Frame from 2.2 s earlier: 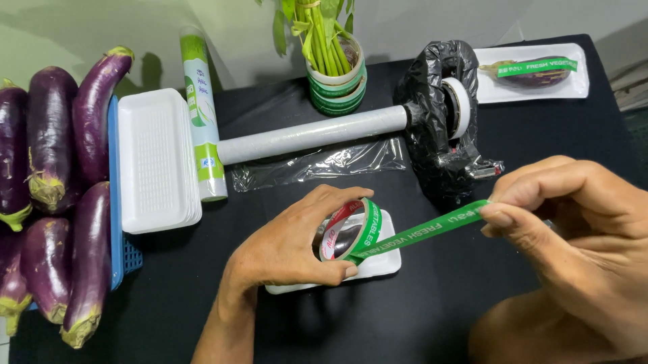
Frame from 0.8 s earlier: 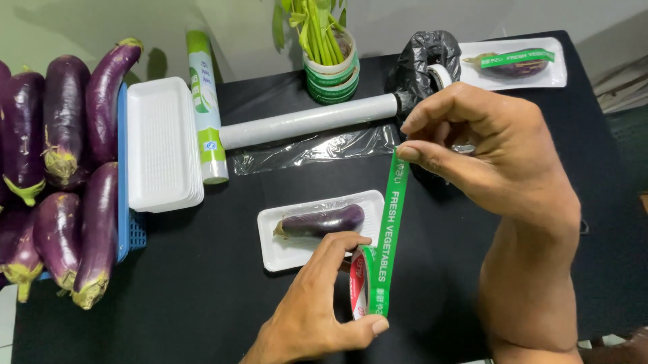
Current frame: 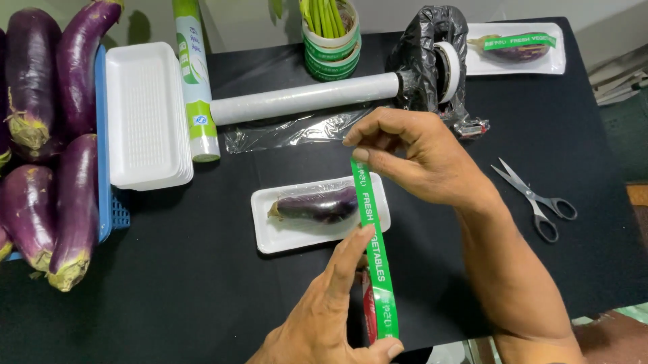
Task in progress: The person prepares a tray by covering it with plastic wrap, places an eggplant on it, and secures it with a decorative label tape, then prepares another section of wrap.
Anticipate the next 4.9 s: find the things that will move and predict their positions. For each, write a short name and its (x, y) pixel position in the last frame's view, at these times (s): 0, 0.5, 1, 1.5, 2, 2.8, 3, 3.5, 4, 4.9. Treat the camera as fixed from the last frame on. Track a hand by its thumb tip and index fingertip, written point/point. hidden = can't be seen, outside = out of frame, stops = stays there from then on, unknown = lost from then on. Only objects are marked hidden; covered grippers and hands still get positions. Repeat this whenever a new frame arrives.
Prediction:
green label tape roll: (378, 313) (383, 318) (351, 280) (339, 287) (337, 285) (354, 301) (355, 302) (360, 300) (354, 259) (398, 251)
strip of green label tape: (367, 202) (376, 217) (350, 205) (347, 210) (346, 206) (376, 219) (378, 223) (381, 220) (326, 185) (343, 192)
black-handled scissors: (532, 197) (532, 197) (532, 197) (534, 194) (524, 221) (428, 276) (426, 278) (430, 270) (503, 231) (529, 267)
left hand: (396, 346)/(373, 225) (415, 341)/(387, 226) (370, 313)/(357, 203) (357, 315)/(352, 203) (357, 316)/(351, 198) (368, 334)/(380, 214) (370, 334)/(383, 214) (376, 330)/(385, 212) (379, 300)/(332, 189) (423, 284)/(340, 191)
right hand: (355, 152)/(347, 147) (366, 163)/(358, 162) (544, 236)/(556, 205) (545, 233)/(556, 202) (545, 251)/(539, 218) (461, 323)/(436, 278) (461, 317)/(435, 277) (467, 288)/(440, 271) (526, 268)/(542, 231) (431, 312)/(422, 263)

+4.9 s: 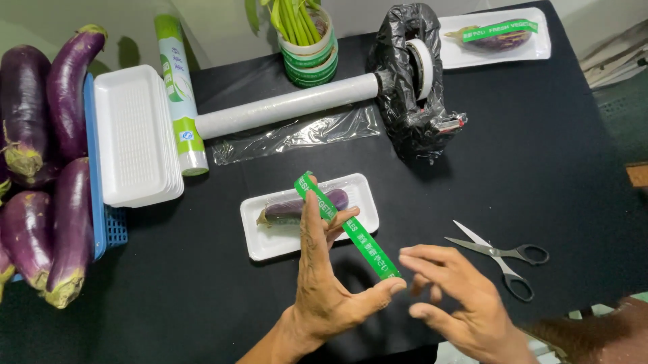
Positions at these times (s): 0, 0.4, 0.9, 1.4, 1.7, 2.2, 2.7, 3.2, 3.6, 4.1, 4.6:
green label tape roll: (371, 251) (432, 215) (428, 219) stops
strip of green label tape: (316, 196) (280, 190) (302, 207) (330, 207) (342, 224) (352, 228) (315, 219) (309, 211) stops
left hand: (402, 282)/(311, 196) (275, 297)/(257, 192) (226, 308)/(264, 191) (366, 287)/(303, 217) (314, 233)/(356, 217) (319, 208)/(337, 220) (260, 220)/(267, 236) (270, 221)/(273, 234) (272, 221)/(272, 228) (274, 221)/(272, 227) (264, 219)/(246, 216)
right hand: (414, 310)/(405, 261) (419, 244)/(424, 227) (328, 237)/(320, 217) (352, 194)/(362, 214) (362, 214)/(368, 231) (367, 225)/(370, 238) (360, 209)/(374, 221) (345, 198)/(366, 204) (349, 194)/(359, 203) (345, 194)/(355, 202) (372, 175)/(364, 172)

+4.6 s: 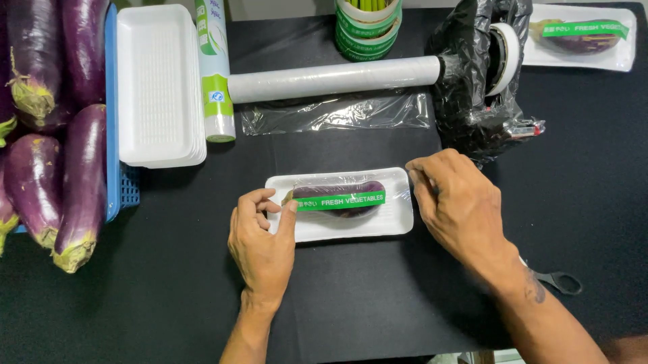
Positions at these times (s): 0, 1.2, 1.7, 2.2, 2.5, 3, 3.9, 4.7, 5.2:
strip of green label tape: (340, 201) (334, 205) (338, 205) (339, 205) (337, 206) (583, 218) (551, 109) (558, 105) (567, 98)
wrapped white tray with eggplant: (339, 204) (339, 204) (339, 204) (339, 204) (339, 206) (565, 214) (542, 118) (546, 113) (552, 109)
left hand: (291, 202)/(272, 196) (364, 253)/(353, 198) (335, 271)/(319, 203) (291, 247)/(272, 200) (283, 229)/(257, 190) (277, 229)/(268, 188) (269, 226)/(275, 205) (274, 228)/(278, 204) (280, 225)/(281, 201)
right hand: (417, 174)/(409, 169) (360, 237)/(361, 201) (365, 245)/(371, 205) (422, 196)/(425, 172) (411, 189)/(408, 197) outside (625, 74)/(615, 67) (625, 112)/(617, 114) (636, 107)/(623, 106)

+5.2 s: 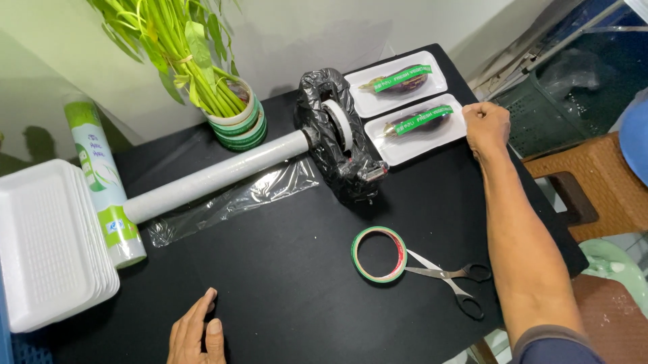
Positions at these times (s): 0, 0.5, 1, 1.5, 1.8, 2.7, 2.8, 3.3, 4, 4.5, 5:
green label tape roll: (379, 254) (379, 254) (378, 256) (411, 257) (419, 251) stops
black-handled scissors: (446, 275) (446, 275) (392, 251) (415, 238) stops
white roll of clear plastic wrap: (216, 176) (216, 176) (216, 176) (216, 176) (216, 176) (216, 176) (213, 176) (202, 225) (211, 249) (185, 272) (245, 323)
left hand: (213, 319)/(213, 292) (216, 321)/(215, 293) (219, 320)/(218, 291) (224, 315)/(221, 288) (214, 309)/(201, 288) (148, 241)/(157, 251) (149, 239)/(157, 250) (75, 250)/(89, 259) (35, 247)/(35, 273) (73, 326)/(75, 330) outside
right hand: (471, 112)/(463, 113) (439, 294)/(441, 260) (400, 260)/(400, 254) (394, 260)/(421, 222) (314, 283)/(310, 264) (328, 178)/(328, 184) (329, 177)/(328, 183) (345, 160)/(354, 163) (370, 159)/(370, 145) (372, 196)/(375, 199) (416, 319)/(400, 307)

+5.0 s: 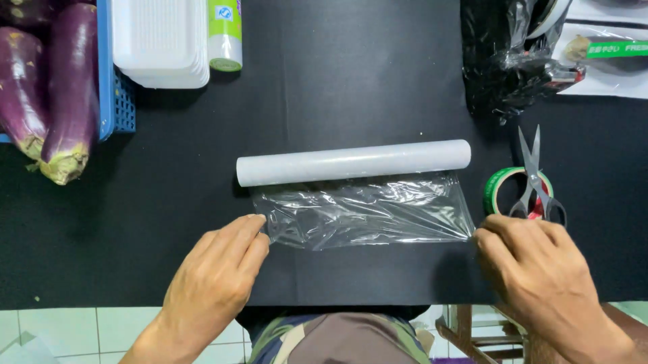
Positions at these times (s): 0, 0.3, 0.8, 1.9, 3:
white roll of clear plastic wrap: (353, 163) (356, 185) (358, 219) (364, 242) (350, 228)
left hand: (248, 240)/(260, 242) (247, 265)/(256, 277) (261, 292)/(259, 297) (268, 344)/(272, 327) (404, 336)/(408, 311)
right hand: (491, 253)/(480, 235) (468, 273)/(464, 258) (432, 312)/(457, 298) (444, 316)/(455, 308) (324, 257)/(333, 205)

